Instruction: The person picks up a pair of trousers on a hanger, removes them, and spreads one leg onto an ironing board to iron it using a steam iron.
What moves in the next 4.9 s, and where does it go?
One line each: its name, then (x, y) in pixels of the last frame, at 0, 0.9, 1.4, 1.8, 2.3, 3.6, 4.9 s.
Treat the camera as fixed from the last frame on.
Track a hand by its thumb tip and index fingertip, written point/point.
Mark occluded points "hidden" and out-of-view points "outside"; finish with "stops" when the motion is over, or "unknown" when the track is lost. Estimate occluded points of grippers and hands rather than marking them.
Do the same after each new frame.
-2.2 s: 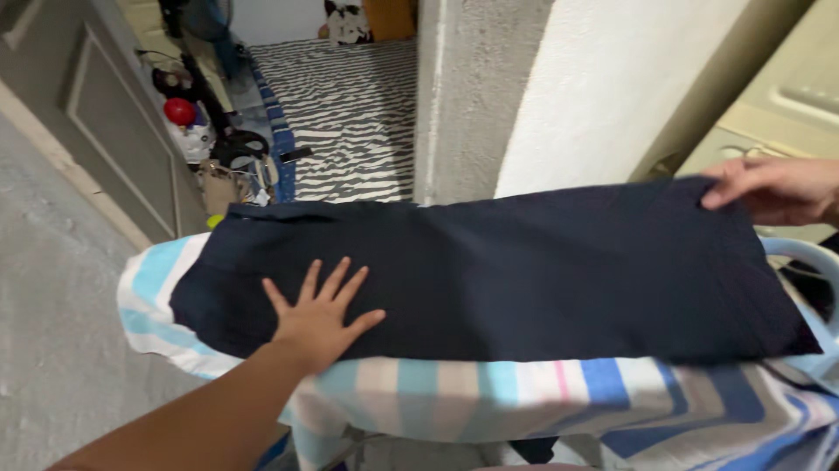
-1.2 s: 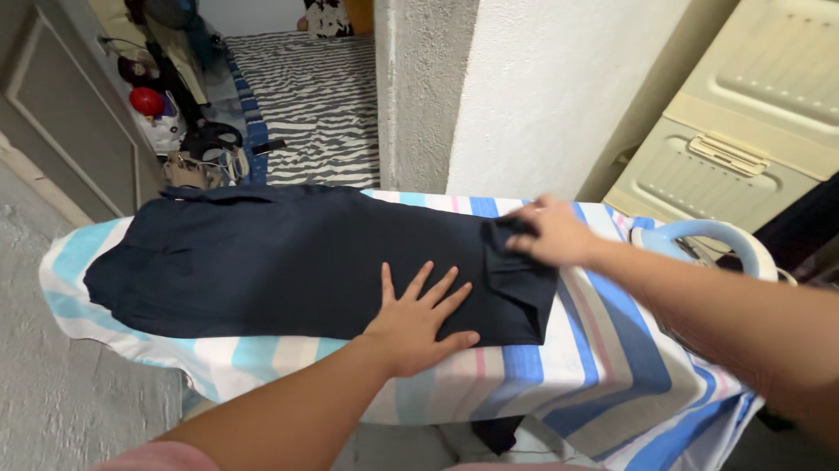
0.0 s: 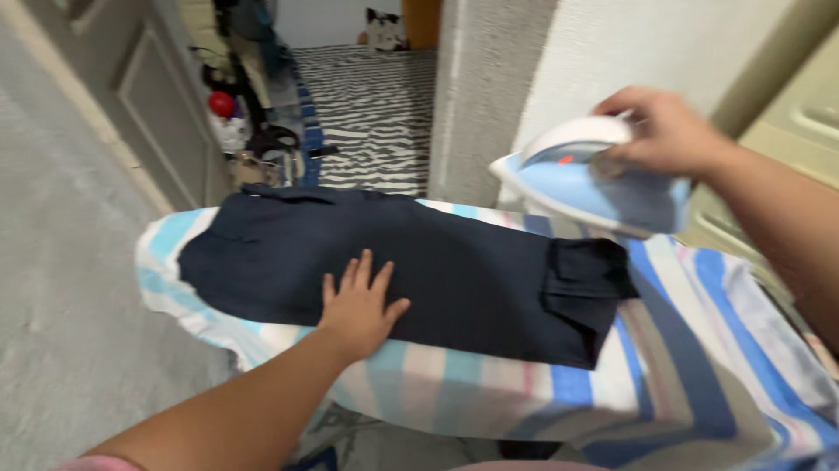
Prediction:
dark navy trousers: (406, 275) (402, 299) (405, 278) (404, 293) (401, 278) (403, 324) (390, 224)
light blue and white iron: (596, 183) (374, 224) (435, 220) (324, 201) (380, 216) (266, 246) (320, 260)
left hand: (405, 301)/(386, 261) (247, 232)/(212, 244) (245, 237)/(229, 246) (256, 227)/(239, 231) (251, 226)/(247, 229) (254, 228)/(248, 233) (255, 221)/(234, 227)
right hand: (611, 155)/(598, 117) (397, 217)/(396, 199) (471, 205)/(481, 190) (383, 192)/(395, 176) (431, 199)/(448, 181) (333, 240)/(344, 226) (369, 249)/(388, 234)

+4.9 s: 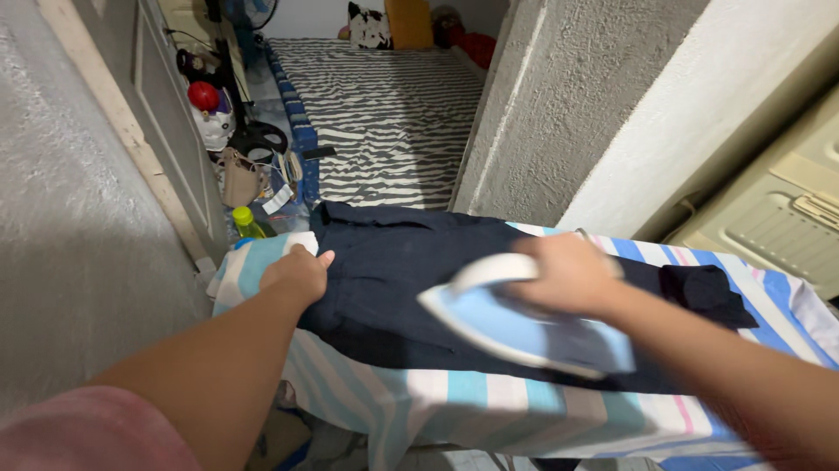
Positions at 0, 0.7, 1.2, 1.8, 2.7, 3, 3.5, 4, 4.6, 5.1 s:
dark navy trousers: (472, 255) (483, 301) (488, 349) (487, 320) (491, 344) (486, 344) (493, 358) (452, 308) (472, 335) (487, 348)
light blue and white iron: (531, 324) (592, 307) (432, 283) (517, 263) (439, 276) (426, 276) (447, 299) (553, 317) (501, 282) (444, 271)
right hand: (513, 295)/(523, 277) (572, 264)/(591, 241) (406, 247)/(421, 231) (493, 229)/(511, 219) (414, 238)/(426, 219) (403, 246)/(422, 227) (430, 262)/(437, 243) (539, 286)/(541, 270) (477, 245)/(498, 236) (428, 235)/(442, 228)

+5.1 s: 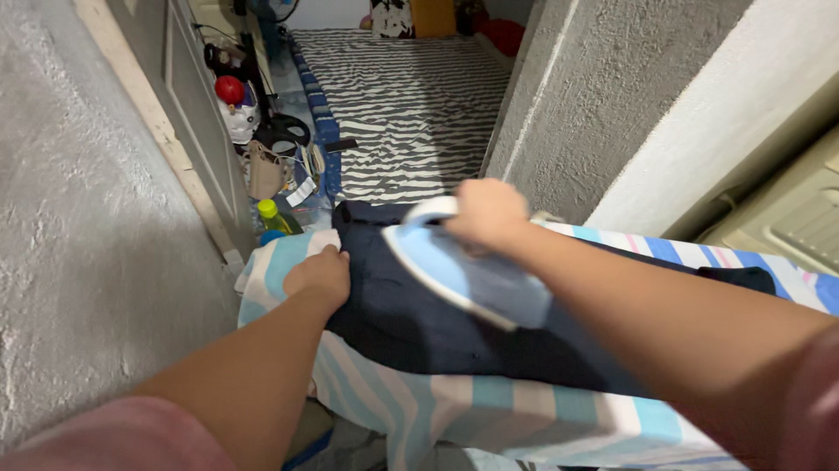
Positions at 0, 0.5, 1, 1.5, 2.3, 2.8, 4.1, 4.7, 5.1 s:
dark navy trousers: (511, 347) (520, 298) (526, 315) (523, 303) (585, 266) (454, 241) (499, 309) (509, 301) (443, 314)
light blue and white iron: (469, 268) (648, 290) (585, 264) (615, 261) (477, 322) (512, 325) (567, 284) (592, 298) (516, 303)
left hand: (343, 253)/(333, 260) (341, 250)/(330, 258) (343, 251)/(330, 259) (340, 251)/(328, 257) (338, 251)/(328, 257) (340, 250)/(329, 258) (337, 250)/(325, 258) (383, 251)/(341, 260) (344, 252)/(305, 256)
right hand: (454, 230)/(468, 224) (637, 242)/(646, 224) (578, 227)/(583, 204) (604, 223)/(609, 198) (462, 287)/(464, 269) (491, 287)/(499, 270) (567, 237)/(574, 222) (585, 255)/(597, 252) (504, 257)/(518, 250)

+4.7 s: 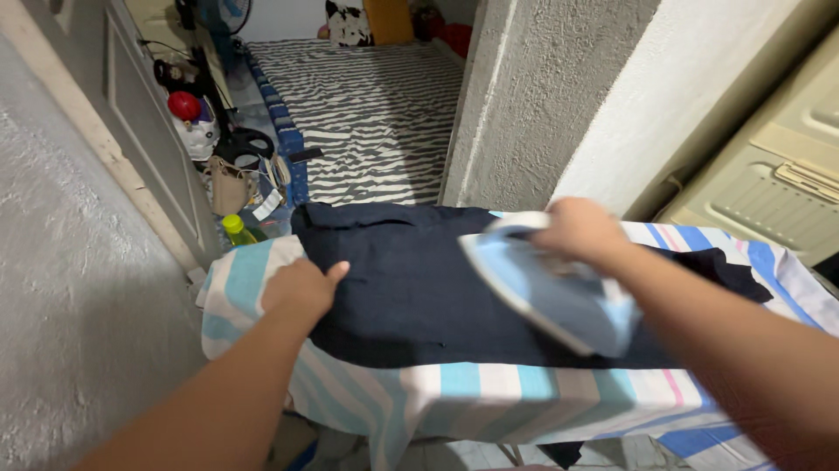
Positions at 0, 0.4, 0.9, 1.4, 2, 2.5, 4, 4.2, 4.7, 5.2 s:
dark navy trousers: (472, 298) (410, 318) (481, 293) (471, 339) (472, 293) (419, 307) (489, 291) (489, 291) (448, 268) (531, 286)
light blue and white iron: (551, 288) (477, 300) (641, 303) (418, 272) (624, 286) (518, 295) (583, 306) (602, 307) (630, 310) (695, 311)
left hand: (344, 261)/(303, 273) (305, 265)/(265, 273) (302, 251)/(279, 258) (295, 258)/(276, 264) (285, 249)/(265, 254) (255, 256)/(211, 254) (528, 307)/(529, 253) (571, 258)/(592, 201) (622, 276)/(628, 248) (667, 266)/(673, 211)
right hand: (541, 246)/(552, 242) (462, 256)/(476, 247) (628, 253)/(641, 238) (397, 231)/(402, 215) (609, 242)/(621, 231) (510, 252)/(517, 236) (566, 260)/(575, 249) (595, 241)/(593, 206) (755, 328)/(754, 316) (701, 259)/(687, 237)

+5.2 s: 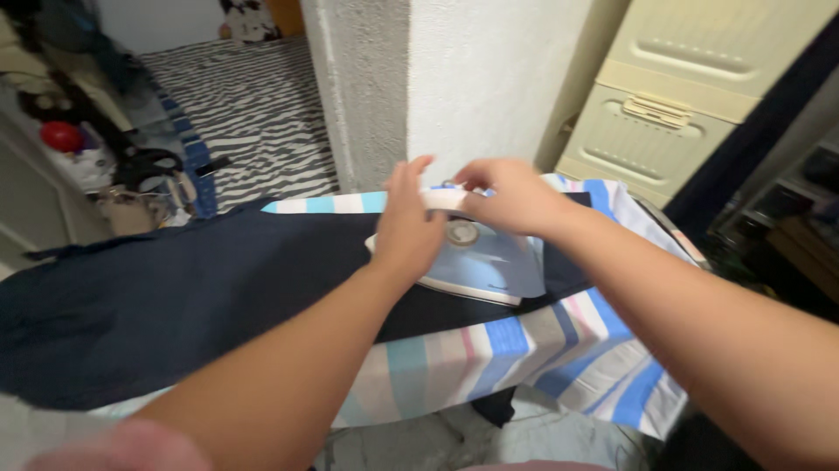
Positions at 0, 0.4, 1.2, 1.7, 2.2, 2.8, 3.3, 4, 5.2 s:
dark navy trousers: (295, 268) (275, 268) (280, 274) (282, 278) (281, 274) (279, 275) (313, 274) (313, 274) (270, 316)
light blue and white iron: (472, 255) (498, 254) (495, 258) (508, 245) (603, 221) (540, 235) (526, 260) (260, 303) (360, 251)
left hand: (438, 217)/(428, 162) (342, 289)/(311, 264) (341, 287)/(314, 261) (349, 296)/(323, 265) (346, 301)/(320, 269) (341, 302)/(319, 269) (305, 282)/(280, 255) (73, 281)/(20, 258) (162, 301)/(133, 272)
right hand: (466, 204)/(461, 184) (474, 222)/(475, 200) (471, 228)/(479, 209) (484, 216)/(486, 196) (583, 191)/(582, 173) (524, 210)/(517, 195) (508, 241)/(506, 224) (212, 286)/(215, 260) (330, 220)/(333, 200)

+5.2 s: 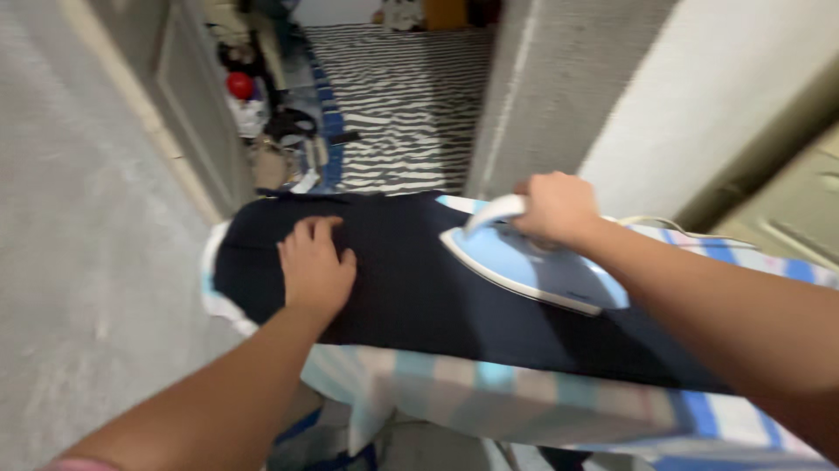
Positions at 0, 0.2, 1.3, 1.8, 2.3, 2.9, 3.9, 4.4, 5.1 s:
dark navy trousers: (452, 301) (439, 311) (479, 309) (513, 341) (480, 316) (464, 341) (459, 275) (495, 279) (527, 276)
light blue and white iron: (535, 264) (427, 238) (434, 233) (386, 294) (476, 252) (494, 295) (837, 365) outside outside
left hand: (350, 253)/(336, 220) (281, 241)/(258, 217) (290, 233)/(279, 239) (285, 232)/(272, 237) (287, 235)/(277, 240) (284, 233)/(270, 234) (662, 410)/(691, 405) (724, 318)/(749, 280) (737, 290)/(773, 269)
right hand: (517, 225)/(521, 206) (403, 199)/(407, 184) (401, 211)/(422, 188) (364, 271)/(375, 247) (467, 212)/(473, 203) (485, 256)/(499, 239) (838, 305)/outside outside outside

